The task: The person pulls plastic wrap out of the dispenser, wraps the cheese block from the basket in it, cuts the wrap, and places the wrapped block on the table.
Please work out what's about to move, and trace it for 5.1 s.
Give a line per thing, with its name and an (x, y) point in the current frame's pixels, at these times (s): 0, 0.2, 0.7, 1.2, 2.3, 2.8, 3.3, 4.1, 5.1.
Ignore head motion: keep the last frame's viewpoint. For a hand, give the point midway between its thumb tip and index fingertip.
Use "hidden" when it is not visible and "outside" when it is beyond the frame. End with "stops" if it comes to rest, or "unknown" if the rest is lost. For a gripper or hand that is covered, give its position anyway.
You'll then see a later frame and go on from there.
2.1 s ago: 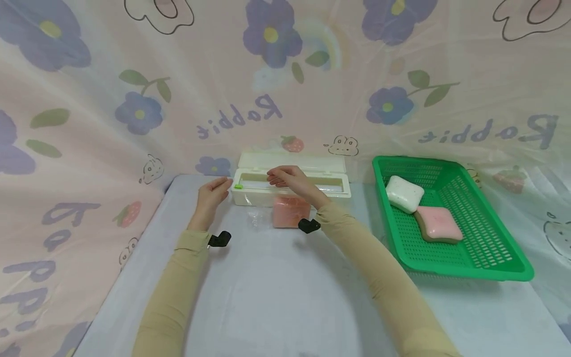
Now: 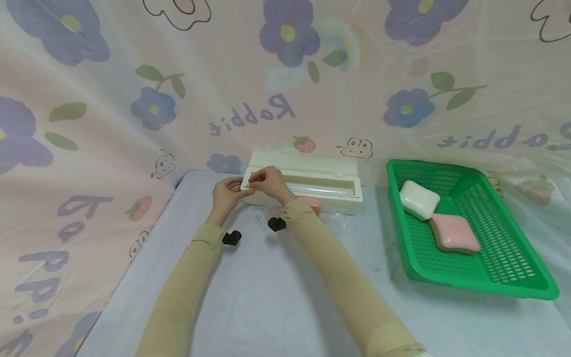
clear plastic wrap sheet: (267, 215) (267, 215) (267, 215) (267, 215) (267, 215) (267, 215) (267, 215) (302, 209) (301, 210)
green slide cutter: (248, 185) (249, 186) (274, 188) (297, 190) (340, 194) (352, 195) (358, 196) stops
left hand: (250, 185) (250, 185) (250, 186) (250, 186) (250, 186) (250, 186) (250, 186) (244, 194) (269, 210)
right hand: (251, 182) (253, 183) (276, 187) (300, 190) (344, 194) (357, 196) (363, 196) (353, 208) (345, 213)

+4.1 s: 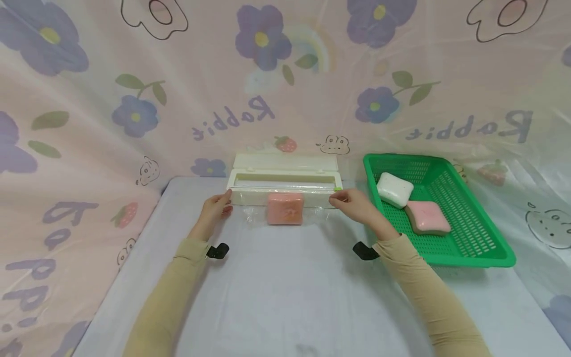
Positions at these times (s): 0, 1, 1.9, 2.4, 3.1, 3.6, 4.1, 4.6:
pink cheese block: (285, 209) (285, 209) (286, 209) (288, 229) (288, 239) (288, 239) (290, 239) (293, 242)
clear plastic wrap sheet: (285, 205) (285, 206) (286, 210) (288, 229) (289, 239) (289, 239) (292, 240) (293, 246)
left hand: (229, 195) (255, 208) (261, 208) (261, 224) (247, 231) (251, 245) (270, 243) (274, 230)
right hand: (333, 200) (327, 206) (314, 206) (319, 228) (337, 231) (319, 206) (312, 220) (315, 246)

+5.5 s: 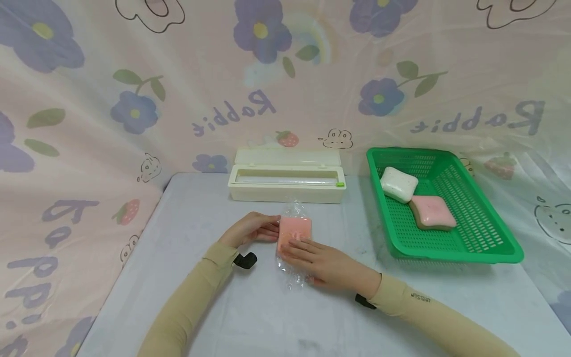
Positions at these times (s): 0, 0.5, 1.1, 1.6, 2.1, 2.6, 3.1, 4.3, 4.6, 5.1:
left hand: (282, 225) (282, 229) (282, 227) (282, 227) (282, 227) (281, 227) (282, 227) (278, 209) (271, 222) (281, 239)
right hand: (299, 269) (286, 274) (290, 255) (292, 238) (299, 236) (296, 266) (295, 265) (315, 256) (323, 237) (324, 214)

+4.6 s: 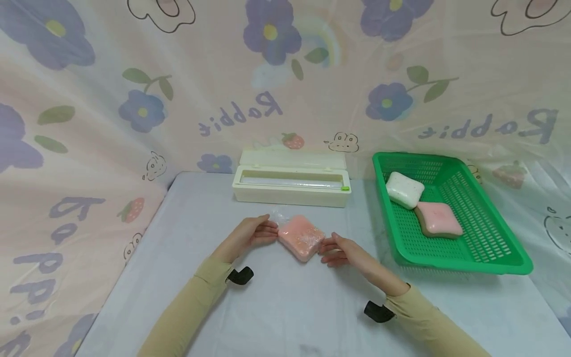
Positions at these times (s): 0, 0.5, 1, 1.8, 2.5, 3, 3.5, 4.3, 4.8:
left hand: (275, 224) (284, 242) (280, 208) (276, 230) (287, 221) stops
right hand: (327, 241) (328, 218) (334, 242) (325, 222) (307, 270) (297, 277) (302, 272) (298, 237) (297, 228)

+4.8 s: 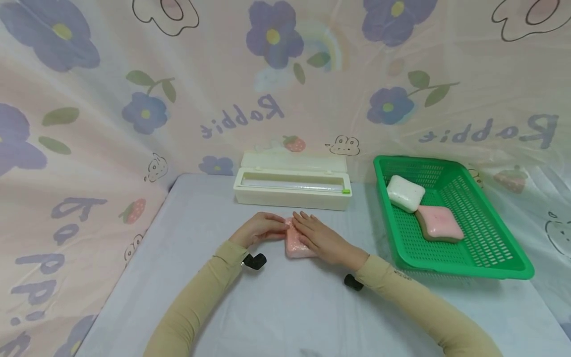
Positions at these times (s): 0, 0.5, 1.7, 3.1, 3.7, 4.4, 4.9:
pink cheese block: (300, 238) (301, 236) (301, 234) (258, 231) (224, 223) (214, 214) (215, 214)
clear plastic wrap sheet: (300, 238) (301, 236) (301, 234) (258, 231) (224, 223) (214, 214) (215, 214)
left hand: (288, 227) (289, 225) (290, 222) (245, 224) (212, 213) (199, 208) (199, 208)
right hand: (298, 231) (302, 261) (303, 245) (279, 230) (252, 221) (242, 211) (244, 209)

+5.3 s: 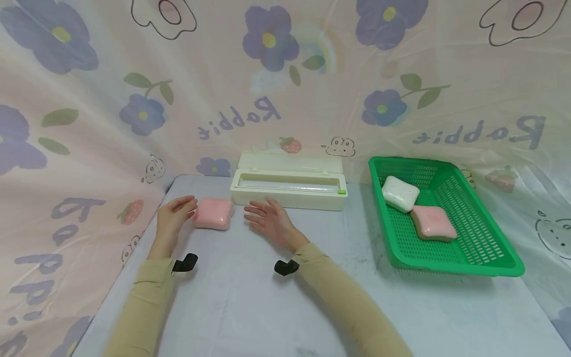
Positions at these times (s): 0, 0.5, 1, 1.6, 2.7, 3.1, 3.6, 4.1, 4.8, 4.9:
left hand: (195, 200) (226, 189) (243, 179) (245, 174) (251, 184) (251, 186) (250, 180) stops
right hand: (259, 201) (291, 180) (331, 165) (340, 163) (330, 190) (331, 190) (330, 185) (327, 189) (332, 185) (332, 184)

